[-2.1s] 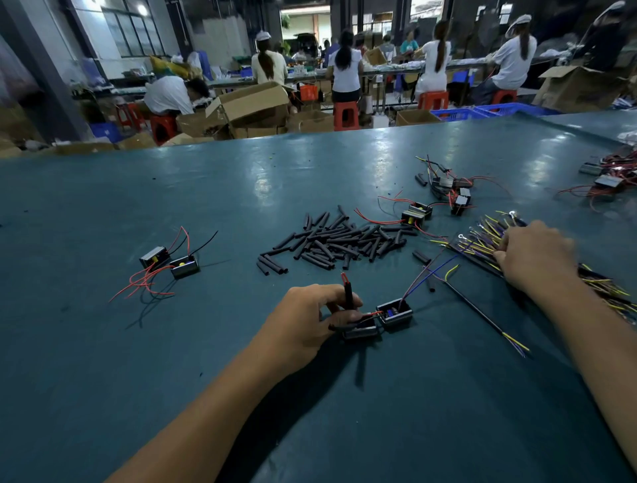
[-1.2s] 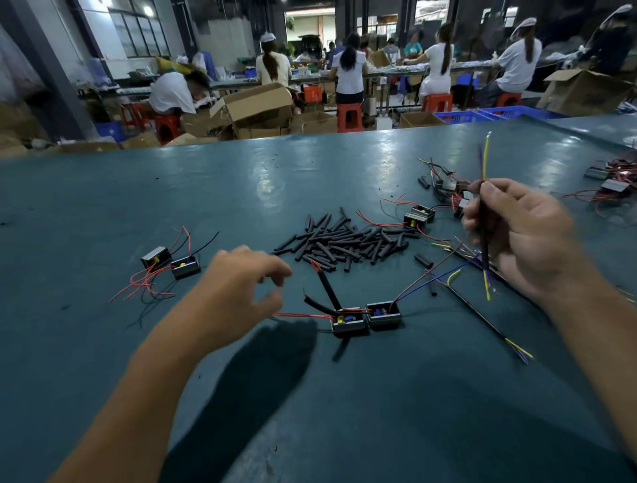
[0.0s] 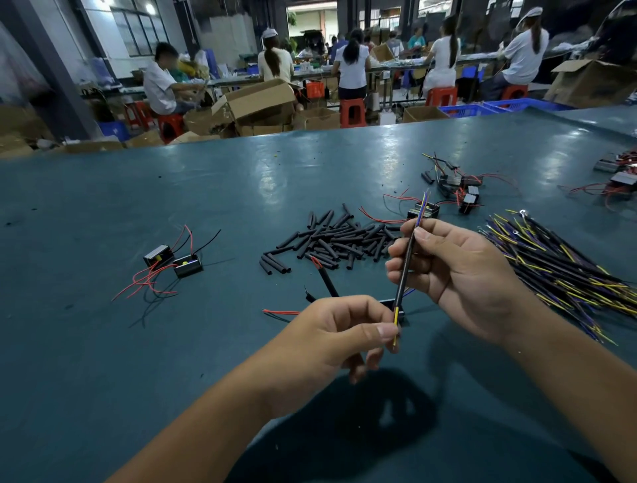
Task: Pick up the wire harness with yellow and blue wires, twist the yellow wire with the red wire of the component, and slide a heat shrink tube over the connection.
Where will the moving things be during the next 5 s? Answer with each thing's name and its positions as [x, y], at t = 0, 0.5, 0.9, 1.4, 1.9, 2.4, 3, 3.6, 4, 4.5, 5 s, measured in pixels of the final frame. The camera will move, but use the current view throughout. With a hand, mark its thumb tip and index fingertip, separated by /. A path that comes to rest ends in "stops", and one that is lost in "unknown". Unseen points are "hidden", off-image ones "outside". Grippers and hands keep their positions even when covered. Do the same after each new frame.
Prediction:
black wire harness with yellow and blue wires: [407, 262] [393, 295] [393, 286] [396, 293] [385, 290] [396, 292] [377, 286] [371, 286] [370, 285] [372, 281] [365, 276]
left hand: [393, 331]/[395, 342] [382, 314]/[382, 327] [374, 298]/[369, 319] [376, 315]/[367, 332] [366, 324]/[354, 335] [365, 319]/[350, 332] [381, 319]/[351, 334] [351, 300]/[358, 316] [351, 300]/[355, 326] [356, 295]/[370, 308] [353, 293]/[365, 307]
right hand: [416, 229]/[402, 229] [385, 306]/[366, 279] [392, 287]/[393, 289] [397, 295]/[398, 296] [385, 290]/[386, 293] [395, 294]/[393, 293] [383, 292]/[377, 292] [376, 289]/[375, 292] [375, 287]/[377, 292] [371, 273]/[373, 281] [365, 284]/[369, 288]

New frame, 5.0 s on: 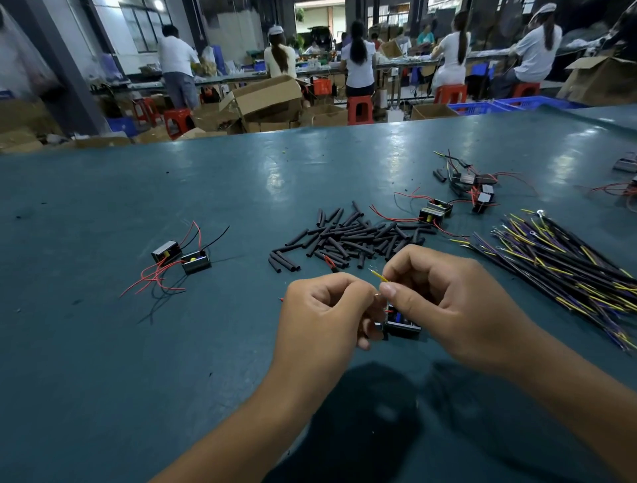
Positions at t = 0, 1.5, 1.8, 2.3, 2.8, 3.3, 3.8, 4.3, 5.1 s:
black wire harness with yellow and blue wires: [384, 280] [393, 291] [393, 296] [398, 307] [405, 307] [400, 305] [403, 321] [410, 311] [404, 281]
left hand: [371, 297]/[383, 312] [383, 301]/[362, 320] [377, 307]/[362, 330] [381, 328]/[361, 327] [387, 326]/[374, 333] [383, 321]/[393, 339] [387, 329]/[372, 352] [373, 370]/[353, 380] [361, 320]/[364, 302]
right hand: [384, 289]/[388, 293] [386, 301]/[387, 306] [386, 304]/[389, 311] [394, 318]/[399, 323] [405, 317]/[408, 320] [398, 314]/[402, 318] [393, 329]/[393, 329] [411, 315]/[424, 317] [406, 291]/[404, 292]

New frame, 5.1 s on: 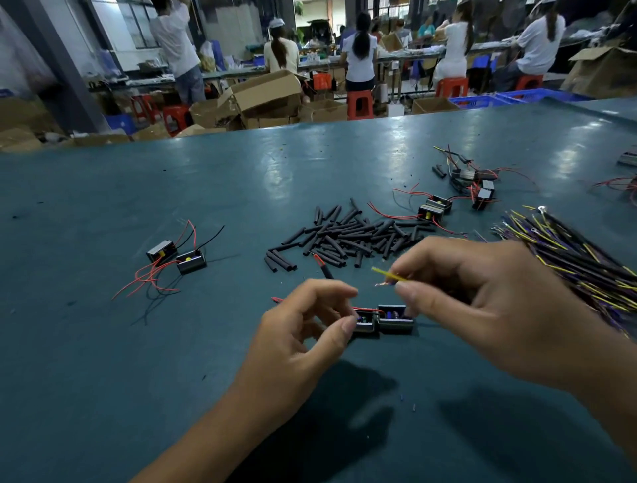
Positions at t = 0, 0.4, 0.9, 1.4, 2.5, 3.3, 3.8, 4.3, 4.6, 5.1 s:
black wire harness with yellow and blue wires: [398, 279] [378, 289] [370, 298] [371, 314] [422, 325] [390, 305] [378, 313] [385, 317] [388, 305] [402, 281]
left hand: [355, 319]/[358, 301] [345, 305]/[345, 300] [344, 305]/[342, 310] [338, 307]/[335, 302] [361, 334]/[391, 297] [349, 307]/[334, 303] [355, 303]/[358, 319] [348, 302]/[353, 315] [354, 304]/[359, 313] [319, 290]/[299, 288]
right hand: [399, 289]/[397, 291] [377, 297]/[378, 306] [368, 304]/[379, 307] [366, 319]/[367, 303] [379, 293]/[380, 302] [369, 304]/[377, 298] [363, 319]/[367, 312] [374, 294]/[364, 304] [362, 306]/[359, 304] [376, 284]/[378, 293]

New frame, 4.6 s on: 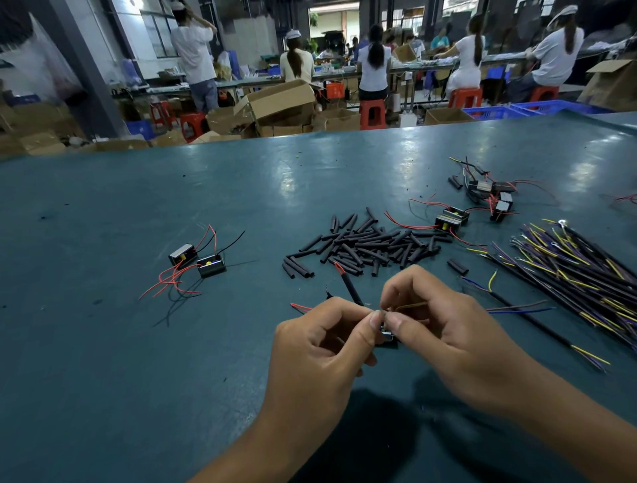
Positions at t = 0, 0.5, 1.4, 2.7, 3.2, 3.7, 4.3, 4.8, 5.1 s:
black wire harness with yellow and blue wires: [413, 317] [425, 293] [449, 303] [430, 323] [422, 331] [414, 341] [425, 336] [429, 333] [418, 342]
black twin-box component with sleeved red wires: [388, 337] [388, 337] [423, 349] [422, 356] [415, 357] [405, 362] [415, 359] [419, 358] [412, 351]
left hand: [380, 314]/[384, 324] [341, 299]/[321, 296] [402, 316]/[403, 312] [393, 305]/[381, 312] [385, 310]/[380, 331] [371, 323]/[368, 345] [382, 333]/[380, 326] [386, 319]/[379, 324] [375, 330]/[368, 346]
right hand: [386, 317]/[384, 315] [398, 295]/[400, 304] [410, 293]/[409, 296] [396, 319]/[393, 319] [387, 327]/[388, 324] [382, 334]/[384, 331] [390, 329]/[390, 328] [393, 327]/[392, 326] [390, 332]/[388, 329]

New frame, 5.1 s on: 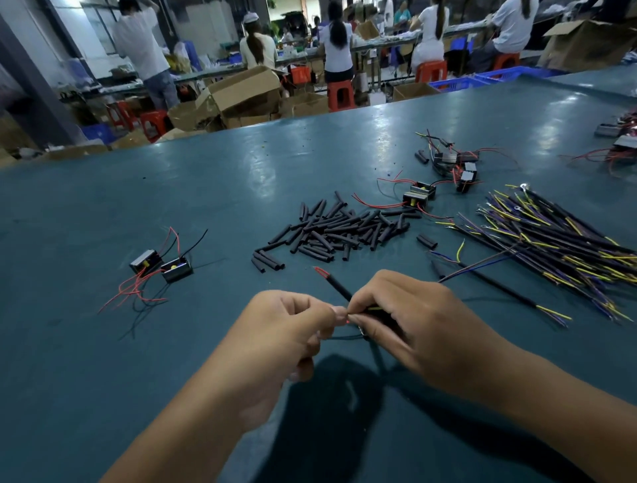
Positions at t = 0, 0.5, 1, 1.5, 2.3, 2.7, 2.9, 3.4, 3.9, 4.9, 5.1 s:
black wire harness with yellow and blue wires: [384, 319] [400, 301] [399, 307] [390, 313] [395, 308] [396, 304] [402, 296] [397, 303] [391, 309] [417, 325] [428, 326]
left hand: [341, 313]/[334, 330] [340, 299]/[343, 288] [346, 293]/[342, 296] [347, 296]/[344, 321] [344, 294]/[337, 294] [350, 288]/[345, 305] [351, 293]/[356, 292] [357, 287]/[353, 308] [345, 290]/[347, 316] [354, 286]/[361, 281] [363, 293]/[376, 286]
right hand: [355, 313]/[355, 310] [362, 300]/[361, 299] [361, 309]/[360, 305] [357, 305]/[358, 302] [360, 302]/[361, 301] [360, 298]/[362, 301] [362, 293]/[367, 296] [361, 297]/[362, 298] [358, 296]/[362, 299] [369, 287]/[360, 288] [373, 290]/[373, 292]

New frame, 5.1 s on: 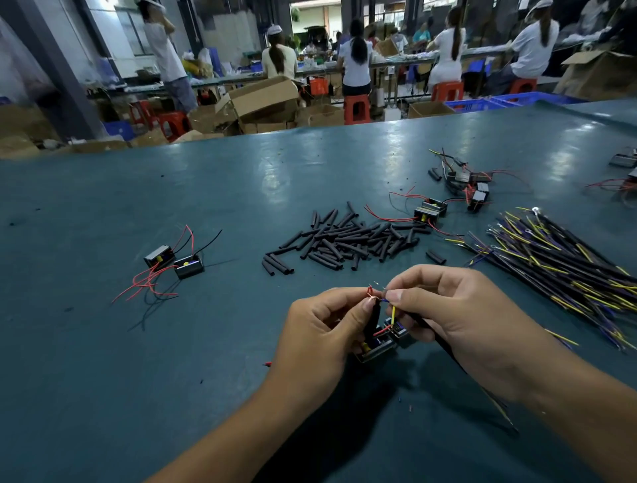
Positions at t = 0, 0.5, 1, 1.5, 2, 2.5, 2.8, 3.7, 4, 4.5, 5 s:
black wire harness with yellow and blue wires: [438, 340] [418, 323] [395, 323] [398, 325] [400, 326] [401, 328] [399, 327] [425, 307] [424, 311] [419, 318] [423, 316]
black twin-box component with sleeved red wires: [386, 339] [387, 338] [388, 339] [385, 342] [387, 342] [388, 343] [386, 342] [383, 340] [378, 344] [370, 348] [374, 348]
left hand: [375, 302]/[388, 296] [377, 309]/[402, 308] [382, 315]/[400, 311] [383, 316]/[385, 318] [382, 314]/[385, 319] [383, 315]/[384, 321] [382, 312]/[385, 316] [384, 315]/[383, 316] [377, 299]/[373, 309] [367, 315]/[362, 336] [372, 315]/[364, 312]
right hand: [385, 300]/[385, 302] [386, 299]/[385, 306] [387, 303]/[387, 309] [388, 305]/[387, 312] [388, 307]/[387, 313] [389, 307]/[389, 316] [388, 304]/[389, 311] [382, 303]/[389, 312] [378, 310]/[384, 317] [372, 322]/[380, 328] [376, 326]/[382, 329]

